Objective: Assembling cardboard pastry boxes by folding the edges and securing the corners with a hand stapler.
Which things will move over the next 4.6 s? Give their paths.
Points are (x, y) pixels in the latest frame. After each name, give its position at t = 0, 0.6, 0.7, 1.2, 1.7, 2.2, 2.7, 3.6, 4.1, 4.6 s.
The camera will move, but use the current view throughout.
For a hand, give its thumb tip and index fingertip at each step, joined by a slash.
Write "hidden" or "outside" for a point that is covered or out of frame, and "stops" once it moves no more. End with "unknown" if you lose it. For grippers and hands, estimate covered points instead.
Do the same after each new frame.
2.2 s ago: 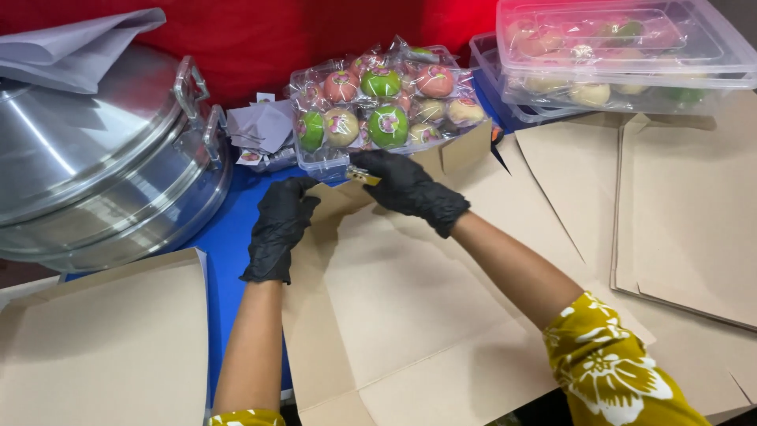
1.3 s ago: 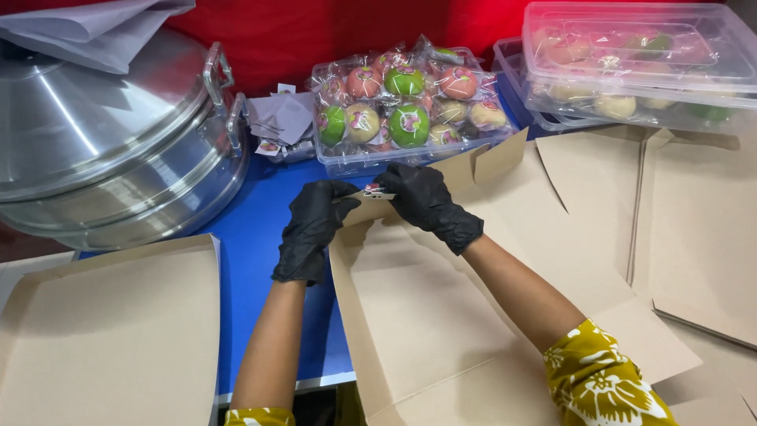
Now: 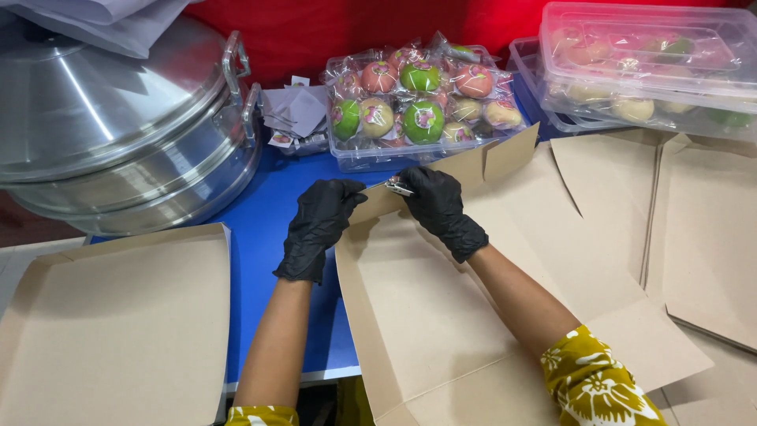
small metal hand stapler: (400, 187) (384, 190) (387, 185) (389, 179) (385, 191) (433, 164) (423, 173) (405, 191) (448, 167) (427, 167)
left hand: (362, 193)/(363, 181) (349, 190)/(351, 184) (351, 187)/(353, 181) (356, 184)/(353, 177) (367, 193)/(360, 178) (369, 207)/(362, 175) (369, 192)/(365, 181) (390, 198)/(386, 182) (391, 190)/(389, 172) (399, 188)/(391, 177)
right hand: (402, 188)/(400, 179) (394, 192)/(388, 183) (389, 189)/(387, 180) (385, 183)/(387, 175) (391, 194)/(384, 181) (437, 137)/(421, 144) (405, 188)/(410, 175) (410, 191)/(409, 181) (454, 141)/(435, 145) (410, 183)/(411, 160)

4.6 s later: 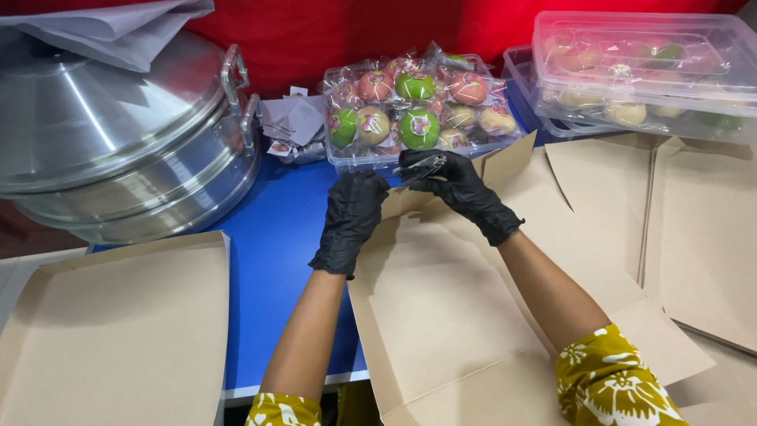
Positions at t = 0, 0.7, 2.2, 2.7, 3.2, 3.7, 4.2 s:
brown cardboard pastry box: (471, 314) (475, 309) (476, 311) (475, 306) (470, 301) (452, 298) (446, 297)
small metal hand stapler: (420, 168) (402, 165) (403, 170) (470, 131) (469, 140) (539, 140) (473, 151)
left hand: (396, 190)/(388, 180) (400, 185)/(390, 172) (392, 187)/(387, 171) (397, 189)/(399, 172) (393, 185)/(399, 170) (359, 205)/(363, 190) (357, 196)/(356, 180)
right hand: (404, 184)/(404, 161) (389, 184)/(390, 173) (392, 181)/(390, 162) (450, 137)/(460, 120) (455, 144)/(461, 131) (525, 133)/(517, 124) (465, 158)/(471, 146)

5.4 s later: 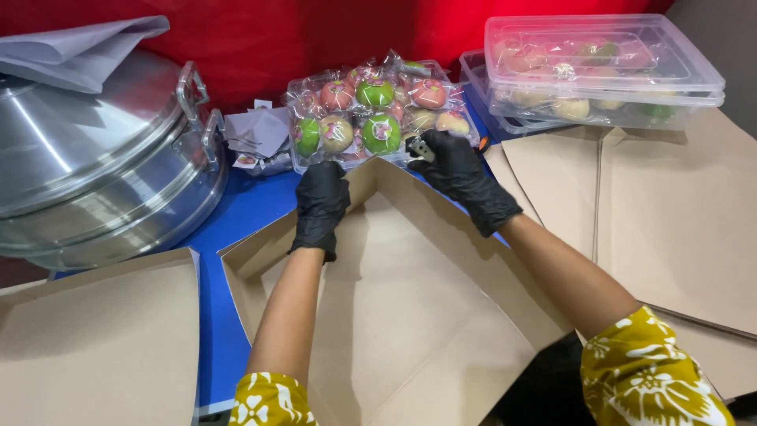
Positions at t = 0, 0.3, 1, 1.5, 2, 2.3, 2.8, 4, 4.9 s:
brown cardboard pastry box: (396, 314) (368, 306) (411, 309) (384, 330) (396, 339) stops
small metal hand stapler: (420, 149) (429, 197) (450, 203) (455, 224) (406, 195) (409, 197) (441, 164) (416, 185) (408, 181)
left hand: (344, 179)/(340, 167) (292, 192)/(282, 184) (310, 221)/(308, 212) (332, 199)/(332, 190) (377, 211)/(377, 200) (380, 207)/(379, 203) stops
right hand: (409, 165)/(416, 148) (428, 218)/(435, 204) (446, 222)/(446, 206) (445, 243)/(454, 233) (405, 201)/(409, 191) (407, 200)/(410, 190) (439, 129)/(422, 142) (401, 207)/(397, 185) (397, 204)/(397, 194)

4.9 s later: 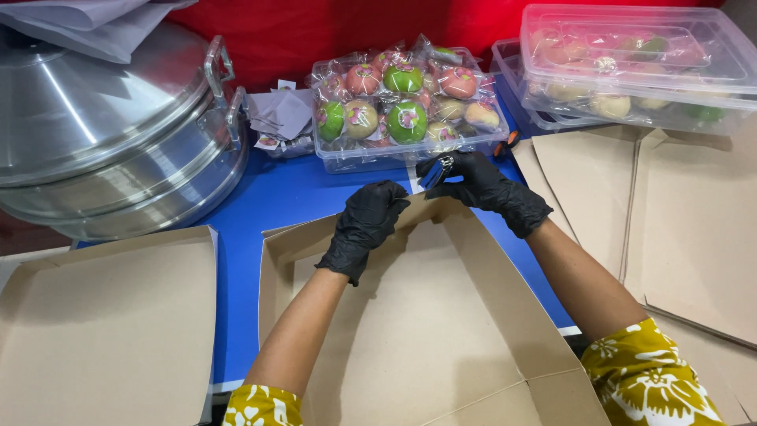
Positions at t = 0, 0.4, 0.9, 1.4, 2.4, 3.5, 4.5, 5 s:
small metal hand stapler: (436, 172) (430, 172) (430, 171) (425, 173) (410, 173) (411, 177) (408, 176) (443, 139)
left hand: (405, 200)/(405, 194) (404, 199)/(406, 191) (394, 207)/(395, 186) (400, 206)/(396, 175) (402, 203)/(393, 158) (417, 192)/(404, 149) (394, 205)/(390, 153) (386, 203)/(393, 164)
right hand: (423, 195)/(424, 184) (416, 194)/(418, 186) (415, 192)/(421, 187) (410, 192)/(414, 185) (395, 196)/(401, 186) (396, 197)/(401, 187) (397, 183)/(400, 177) (426, 157)/(429, 144)

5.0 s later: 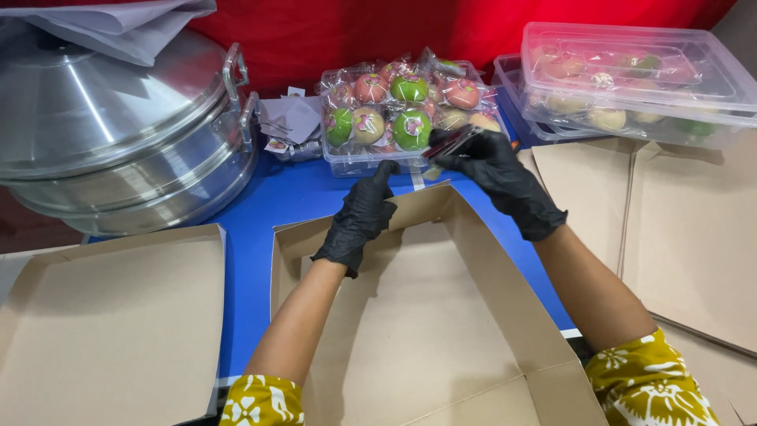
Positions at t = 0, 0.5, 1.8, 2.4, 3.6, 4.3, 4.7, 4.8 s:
brown cardboard pastry box: (416, 325) (415, 319) (421, 307) (398, 316) (370, 308) (446, 312) stops
small metal hand stapler: (450, 144) (488, 156) (504, 192) (501, 201) (450, 176) (374, 201) stops
left hand: (391, 206)/(398, 169) (385, 202)/(402, 160) (313, 265)/(286, 213) (458, 191)/(462, 180) (361, 182)/(361, 178) (351, 209)/(354, 202) (336, 201)/(339, 195) (333, 202)/(337, 200)
right hand: (433, 161)/(436, 149) (471, 163)/(473, 152) (482, 212)/(492, 196) (477, 216)/(489, 210) (439, 190)/(445, 179) (372, 209)/(374, 195) (371, 202)/(369, 189) (373, 202)/(370, 189)

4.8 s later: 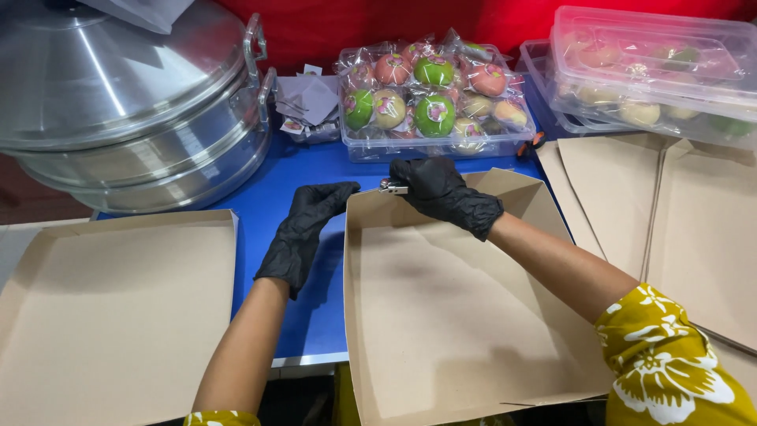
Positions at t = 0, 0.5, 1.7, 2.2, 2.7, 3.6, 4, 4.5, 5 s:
brown cardboard pastry box: (461, 302) (465, 305) (469, 309) (470, 309) (466, 301) (462, 302) (458, 298) (455, 286) (463, 289)
small metal hand stapler: (395, 187) (396, 190) (412, 194) (415, 187) (416, 179) (389, 190) (390, 188) (402, 253) (388, 191)
left hand: (353, 188)/(356, 185) (359, 190)/(357, 191) (376, 197)/(372, 193) (376, 203)/(373, 197) (371, 189)/(368, 182) (360, 190)/(353, 180) (372, 186)/(374, 175) stops
right hand: (394, 190)/(392, 175) (392, 192)/(393, 181) (418, 205)/(416, 194) (411, 197)/(420, 187) (413, 190)/(414, 183) (396, 191)/(390, 184) (396, 195)/(386, 176) (411, 255)/(391, 226) (396, 196)/(394, 181)

